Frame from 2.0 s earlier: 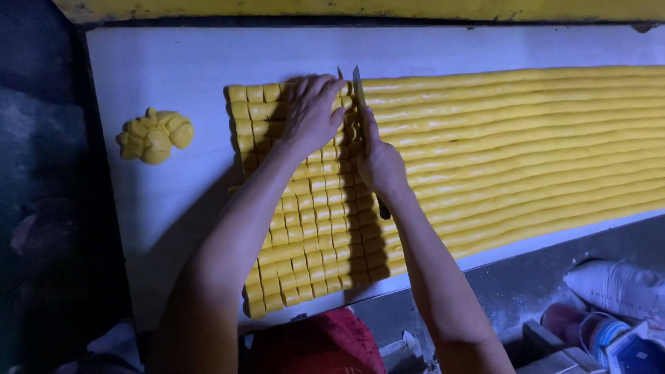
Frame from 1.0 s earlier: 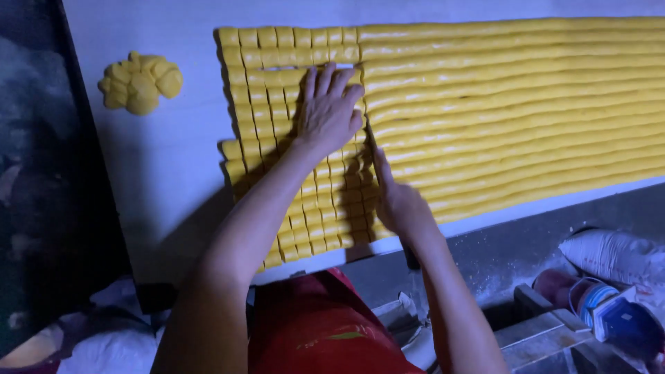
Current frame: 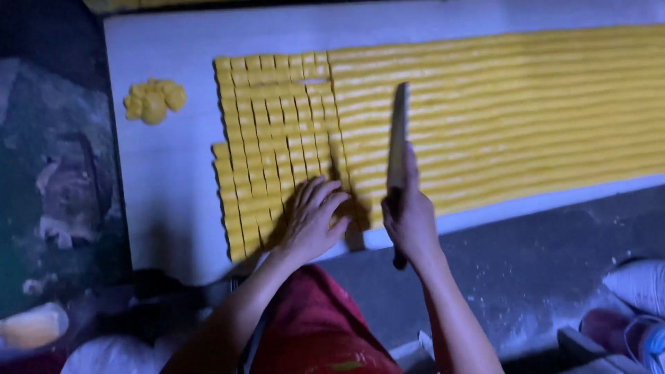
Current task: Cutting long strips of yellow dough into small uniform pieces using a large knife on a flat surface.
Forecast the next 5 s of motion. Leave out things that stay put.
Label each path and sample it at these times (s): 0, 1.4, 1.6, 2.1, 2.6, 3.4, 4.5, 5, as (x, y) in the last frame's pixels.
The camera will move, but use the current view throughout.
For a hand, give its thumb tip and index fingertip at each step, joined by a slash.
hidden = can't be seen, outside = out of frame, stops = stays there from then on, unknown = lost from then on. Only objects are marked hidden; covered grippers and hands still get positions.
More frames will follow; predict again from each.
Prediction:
large knife with black handle: (398, 175) (361, 134) (372, 203) (382, 229) (437, 200) (366, 95) (390, 206) (405, 268)
left hand: (347, 220)/(346, 199) (342, 125)/(346, 97) (343, 119)/(343, 100) (352, 236)/(360, 208) (362, 232)/(359, 216) (350, 76)/(349, 47) (361, 129)/(359, 108) (374, 220)/(374, 202)
right hand: (389, 199)/(410, 147) (357, 144)/(355, 107) (368, 213)/(364, 170) (369, 232)/(370, 190) (427, 221)/(447, 172) (361, 106)/(362, 68) (385, 211)/(381, 172) (402, 275)/(393, 233)

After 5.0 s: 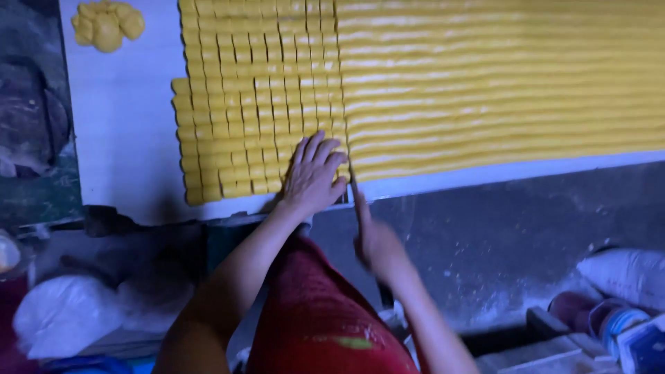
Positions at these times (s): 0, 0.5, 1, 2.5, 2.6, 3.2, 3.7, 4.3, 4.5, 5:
large knife with black handle: (367, 231) (367, 66) (358, 47) (375, 187) (380, 233) (373, 45) (370, 18) (379, 110) (385, 167) (405, 252)
left hand: (342, 181)/(343, 162) (326, 96)/(326, 77) (345, 13)/outside (347, 182)/(357, 151) (354, 176)/(355, 151) (335, 49)/(336, 30) (343, 16)/outside (358, 72)/(363, 51) (361, 87)/(361, 62) (365, 171)/(368, 155)
right hand: (363, 237)/(359, 195) (362, 80)/(372, 32) (352, 59)/(362, 13) (365, 187)/(369, 150) (375, 238)/(372, 193) (368, 60)/(377, 15) (360, 18)/outside (371, 115)/(371, 74) (377, 177)/(381, 135) (398, 256)/(397, 211)

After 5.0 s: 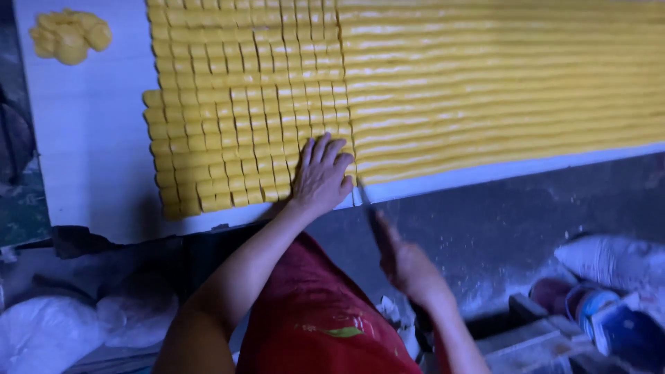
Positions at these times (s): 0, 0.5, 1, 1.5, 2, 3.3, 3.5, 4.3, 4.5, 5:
large knife with black handle: (393, 260) (358, 50) (355, 27) (365, 101) (381, 182) (369, 43) (366, 22) (392, 169) (391, 174) (431, 162)
left hand: (348, 178)/(349, 162) (316, 61)/(316, 44) (334, 16)/outside (348, 56)/(347, 36) (359, 174)/(365, 153) (350, 14)/outside (340, 12)/outside (359, 75)/(361, 51) (368, 174)/(374, 149) (368, 181)/(372, 157)
right hand: (386, 264)/(381, 219) (353, 66)/(361, 19) (343, 28)/outside (361, 104)/(359, 68) (375, 186)/(373, 144) (367, 53)/(371, 7) (355, 20)/outside (385, 177)/(385, 132) (382, 177)/(383, 136) (422, 186)/(440, 131)

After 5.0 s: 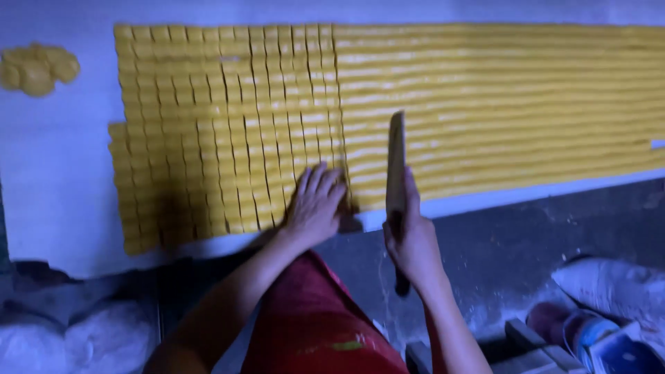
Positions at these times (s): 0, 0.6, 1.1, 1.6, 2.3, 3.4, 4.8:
large knife with black handle: (397, 203) (356, 78) (363, 117) (371, 201) (410, 189) (373, 120) (402, 162)
left hand: (339, 214)/(343, 190) (342, 47)/(342, 16) (337, 41)/(335, 25) (344, 110)/(347, 91) (355, 201)/(355, 186) (349, 40)/(349, 23) (370, 208)/(368, 186)
right hand: (387, 226)/(407, 171) (354, 92)/(360, 47) (359, 123)/(359, 80) (367, 207)/(365, 165) (399, 214)/(422, 160) (369, 128)/(369, 86) (397, 174)/(409, 131)

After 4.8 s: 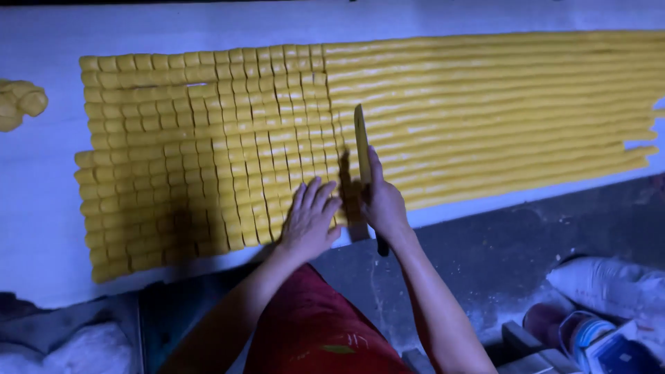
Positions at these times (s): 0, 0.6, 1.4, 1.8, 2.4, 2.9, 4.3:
large knife with black handle: (368, 180) (345, 97) (353, 130) (364, 199) (378, 264) (370, 143) (370, 171)
left hand: (341, 227)/(339, 204) (325, 68)/(325, 40) (334, 83)/(332, 58) (331, 111)/(335, 94) (351, 225)/(350, 204) (350, 207)/(347, 186) (343, 114)/(346, 97)
right hand: (364, 192)/(372, 149) (344, 108)/(348, 68) (349, 134)/(348, 97) (362, 205)/(358, 163) (374, 271)/(367, 229) (367, 156)/(376, 114) (371, 180)/(363, 136)

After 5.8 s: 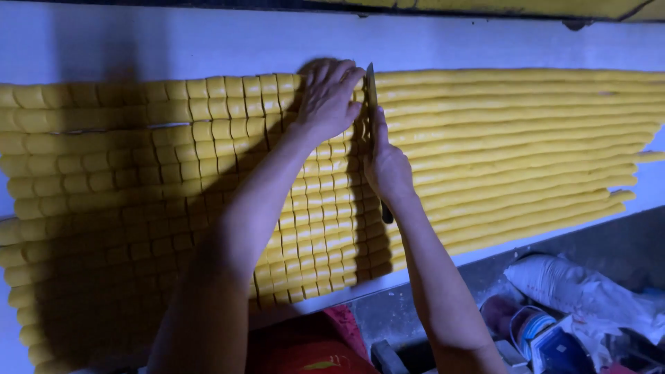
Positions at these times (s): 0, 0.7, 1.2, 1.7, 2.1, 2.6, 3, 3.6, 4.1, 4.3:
large knife with black handle: (376, 142) (384, 193) (393, 275) (424, 356) (409, 201) (390, 140) (389, 106) (396, 187) (405, 265) (411, 312)
left hand: (357, 105)/(364, 71) (366, 145)/(370, 127) (381, 249)/(379, 234) (372, 282)/(374, 259) (377, 279)/(378, 258) (368, 127)/(372, 102) (358, 100)/(373, 69) (370, 169)/(378, 144) (383, 277)/(387, 255) (385, 273)/(388, 255)
right hand: (372, 153)/(384, 109) (377, 200)/(379, 156) (385, 279)/(387, 236) (418, 367)/(418, 320) (399, 214)/(417, 172) (383, 152)/(394, 109) (382, 108)/(388, 66) (387, 194)/(389, 153) (387, 283)/(396, 226) (406, 323)/(403, 276)

